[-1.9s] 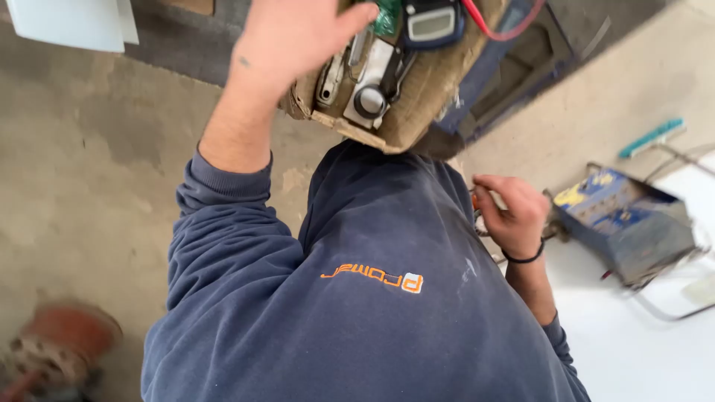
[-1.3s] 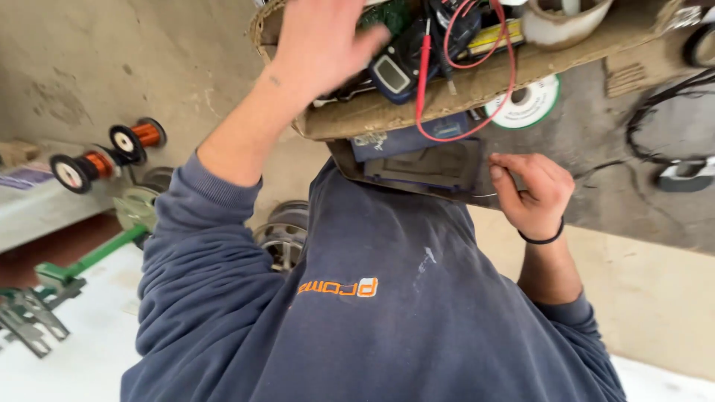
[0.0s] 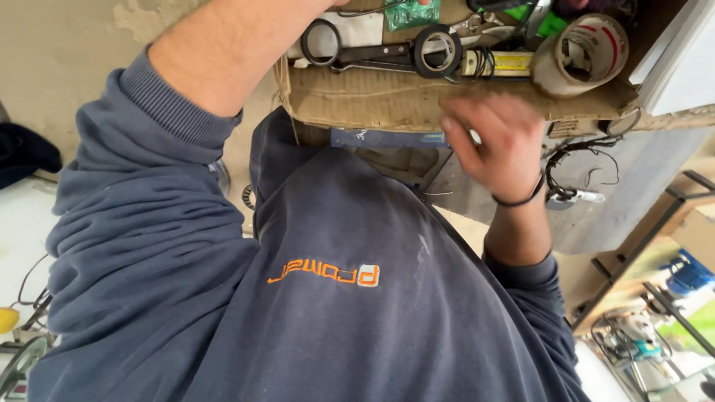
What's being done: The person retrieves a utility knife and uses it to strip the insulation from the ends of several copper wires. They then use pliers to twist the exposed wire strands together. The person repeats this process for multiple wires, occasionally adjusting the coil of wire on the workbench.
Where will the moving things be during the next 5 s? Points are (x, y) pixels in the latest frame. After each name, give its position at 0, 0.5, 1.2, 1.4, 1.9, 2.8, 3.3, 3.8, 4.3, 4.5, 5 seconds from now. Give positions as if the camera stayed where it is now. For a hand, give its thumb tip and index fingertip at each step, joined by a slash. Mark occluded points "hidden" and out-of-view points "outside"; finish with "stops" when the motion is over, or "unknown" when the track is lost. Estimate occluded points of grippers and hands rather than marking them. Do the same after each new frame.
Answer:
short pointed utility knife: hidden hidden hidden hidden hidden hidden hidden hidden (517, 140) (227, 91) outside
blue multimeter with red leads: (477, 48) (502, 16) (466, 41) (466, 41) (466, 41) (415, 30) (393, 25) (344, 66) (333, 44) (333, 44) hidden
long knife with dark wooden handle: (391, 53) (395, 82) (586, 132) (602, 159) (615, 179) hidden hidden hidden hidden (416, 202) hidden
roll of clear packing tape: (581, 54) (581, 54) (581, 54) (581, 54) (562, 85) outside outside (460, 19) (460, 19) (460, 19) hidden
right hand: (451, 116)/(450, 105) (408, 87)/(419, 71) (585, 150)/(608, 136) (620, 176)/(629, 160) (646, 181)/(625, 166) (524, 62)/(527, 57) (486, 70)/(502, 55) (490, 110)/(515, 47) (492, 144)/(524, 119) (223, 110)/(231, 69) outside

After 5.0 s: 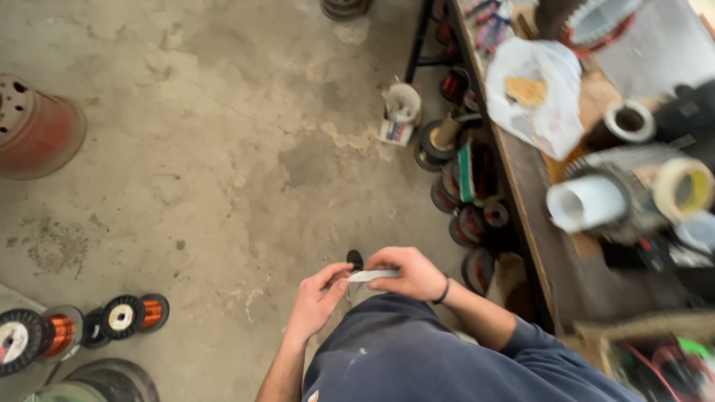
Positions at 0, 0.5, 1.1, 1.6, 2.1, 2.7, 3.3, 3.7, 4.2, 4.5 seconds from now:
short pointed utility knife: (374, 275) (279, 122) outside outside outside outside outside outside outside outside
left hand: (346, 281)/(349, 266) (264, 131)/(267, 137) outside outside outside outside outside outside outside outside
right hand: (373, 285)/(368, 268) (272, 119)/(265, 113) outside outside outside outside outside outside outside outside

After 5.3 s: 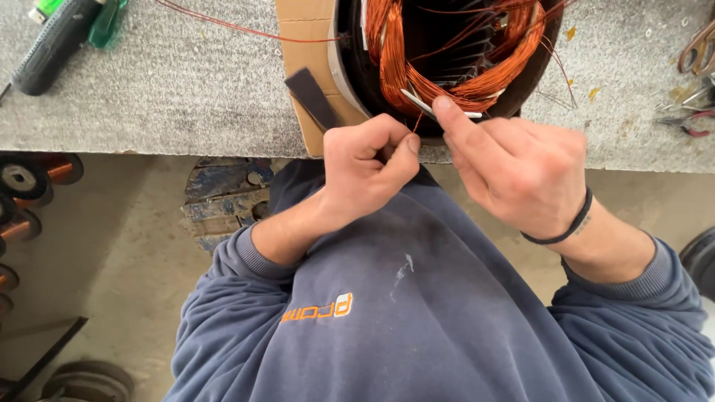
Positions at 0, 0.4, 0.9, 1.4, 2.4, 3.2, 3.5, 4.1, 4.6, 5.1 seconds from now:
short pointed utility knife: (433, 113) (427, 130) (439, 125) (430, 146) (427, 137) (431, 128) (452, 109) (421, 133) (427, 133) (418, 144)
left hand: (416, 134)/(406, 148) (414, 142)/(399, 155) (414, 150)/(402, 156) (413, 152)/(402, 157) (414, 135)/(396, 162) (418, 128)/(409, 139) (419, 129)/(407, 139) (410, 131)/(392, 138) (406, 130)/(386, 145) (410, 133)/(388, 144)
right hand: (454, 135)/(439, 96) (461, 156)/(436, 122) (468, 154)/(449, 130) (477, 164)/(451, 133) (479, 142)/(470, 128) (472, 149)/(498, 143) (479, 145)/(474, 125) (414, 166)/(442, 131) (418, 165)/(448, 139) (405, 180)/(438, 151)

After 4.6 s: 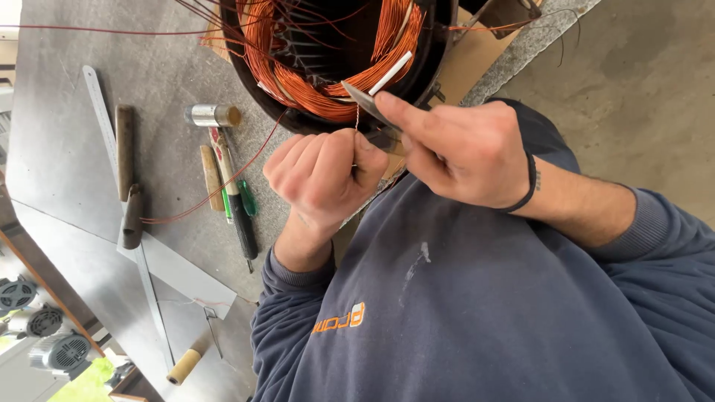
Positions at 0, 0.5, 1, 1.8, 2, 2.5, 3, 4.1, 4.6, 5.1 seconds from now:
short pointed utility knife: (374, 109) (373, 128) (370, 137) (371, 130) (368, 113) (373, 100) (409, 105) (312, 127) (308, 141) (335, 112)
left hand: (355, 127)/(351, 155) (358, 127)/(351, 152) (354, 128)/(348, 153) (356, 131)/(351, 160) (357, 131)/(351, 155) (360, 135)/(356, 153) (360, 144)/(356, 157) (375, 128)/(360, 162) (358, 125)/(342, 159) (357, 123)/(350, 132)
right hand: (411, 133)/(384, 100) (411, 157)/(381, 122) (416, 153)/(386, 119) (424, 147)/(380, 120) (423, 130)/(381, 102) (427, 125)/(384, 103) (460, 110)/(422, 90) (308, 86)/(342, 76) (309, 105)/(334, 92) (339, 90)/(353, 65)

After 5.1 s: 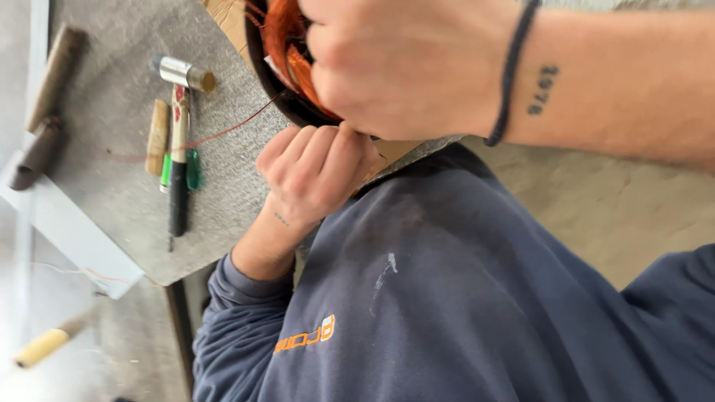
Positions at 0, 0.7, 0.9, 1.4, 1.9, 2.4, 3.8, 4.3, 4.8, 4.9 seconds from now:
short pointed utility knife: (358, 103) (402, 78) (414, 72) (394, 124) (395, 135) (381, 138) (375, 142) (404, 121) (366, 90) (365, 88)
twisted copper wire lead: (359, 118) (365, 108) (367, 105) hidden hidden hidden hidden hidden hidden hidden
left hand: (361, 122)/(355, 128) (372, 117)/(354, 133) (357, 103)/(346, 114) (358, 88)/(336, 103) (348, 88)/(327, 106) (341, 84)/(320, 102) (343, 77)/(318, 98) unknown
right hand: (359, 87)/(379, 69) (396, 95)/(429, 84) (435, 85)/(444, 70) (404, 142)/(411, 103) (398, 152)/(404, 119) (388, 153)/(397, 125) (392, 153)/(395, 118) (455, 133)/(437, 128) (397, 89)/(382, 94) (400, 85)/(386, 89)

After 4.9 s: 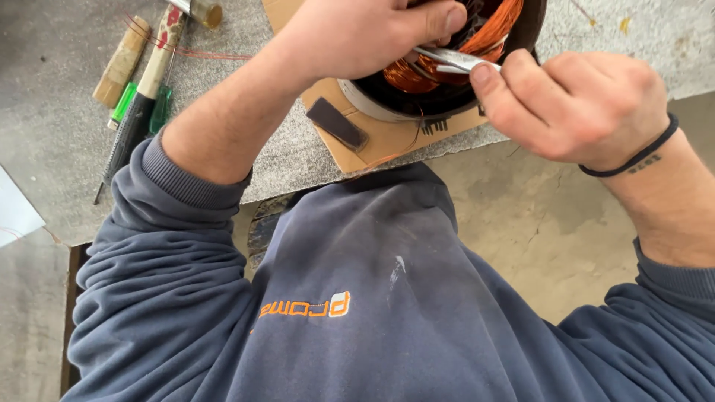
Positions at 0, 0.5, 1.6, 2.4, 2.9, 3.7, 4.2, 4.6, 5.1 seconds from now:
short pointed utility knife: (463, 60) (471, 49) (480, 47) (463, 67) (467, 56) (459, 72) (475, 46) (463, 66) (466, 71)
left hand: (457, 13)/(443, 20) (463, 15)/(433, 25) (465, 10)/(432, 22) (466, 9)/(425, 22) (467, 9)/(424, 22) (469, 10)/(429, 24) stops
right hand: (500, 67)/(489, 66) (510, 65)/(496, 60) (506, 66)/(502, 61) (519, 61)/(499, 57) (521, 68)/(493, 63) (511, 70)/(498, 66) (512, 65)/(490, 57) (519, 66)/(497, 58) (521, 66)/(508, 62)

